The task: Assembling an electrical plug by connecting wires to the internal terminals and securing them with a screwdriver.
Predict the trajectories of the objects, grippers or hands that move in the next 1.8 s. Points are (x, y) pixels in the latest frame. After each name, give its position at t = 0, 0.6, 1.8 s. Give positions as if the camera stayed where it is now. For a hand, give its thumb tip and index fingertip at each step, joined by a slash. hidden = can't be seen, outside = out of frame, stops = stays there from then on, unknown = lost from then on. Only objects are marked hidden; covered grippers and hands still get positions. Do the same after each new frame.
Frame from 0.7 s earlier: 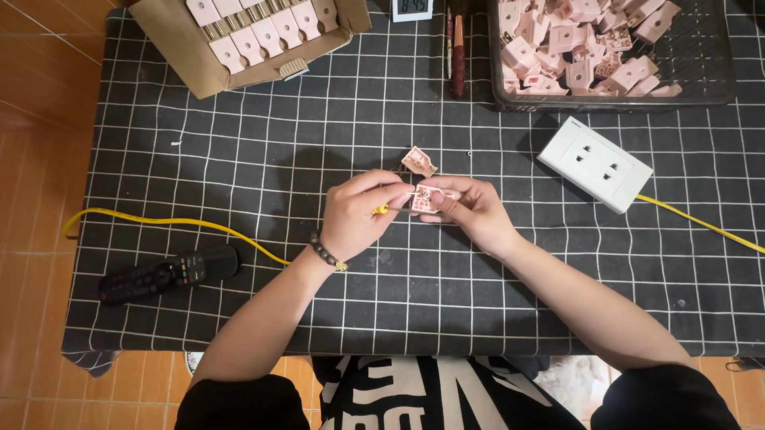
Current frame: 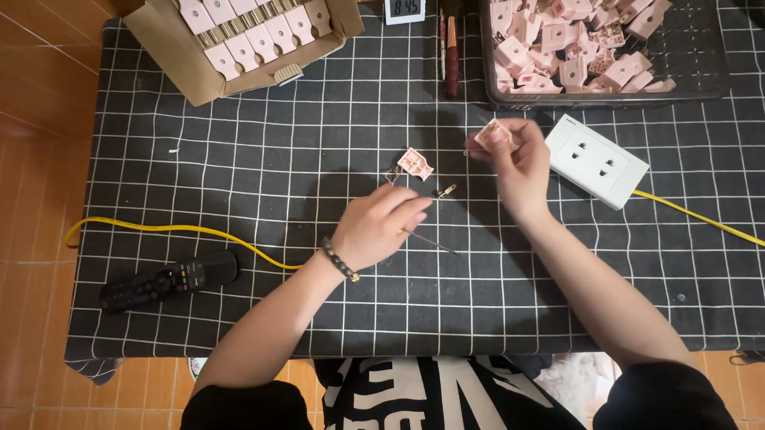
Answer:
pink plug housing half: (494, 136) (476, 154) (443, 188)
yellow-handled screwdriver: (421, 239) (437, 226) (395, 203)
brass plug pin: (447, 191) (432, 208) hidden
left hand: (421, 213)/(428, 201) (426, 219)/(425, 217) (412, 200)/(419, 195)
right hand: (494, 132)/(492, 123) (476, 149)/(472, 143) (433, 192)/(423, 180)

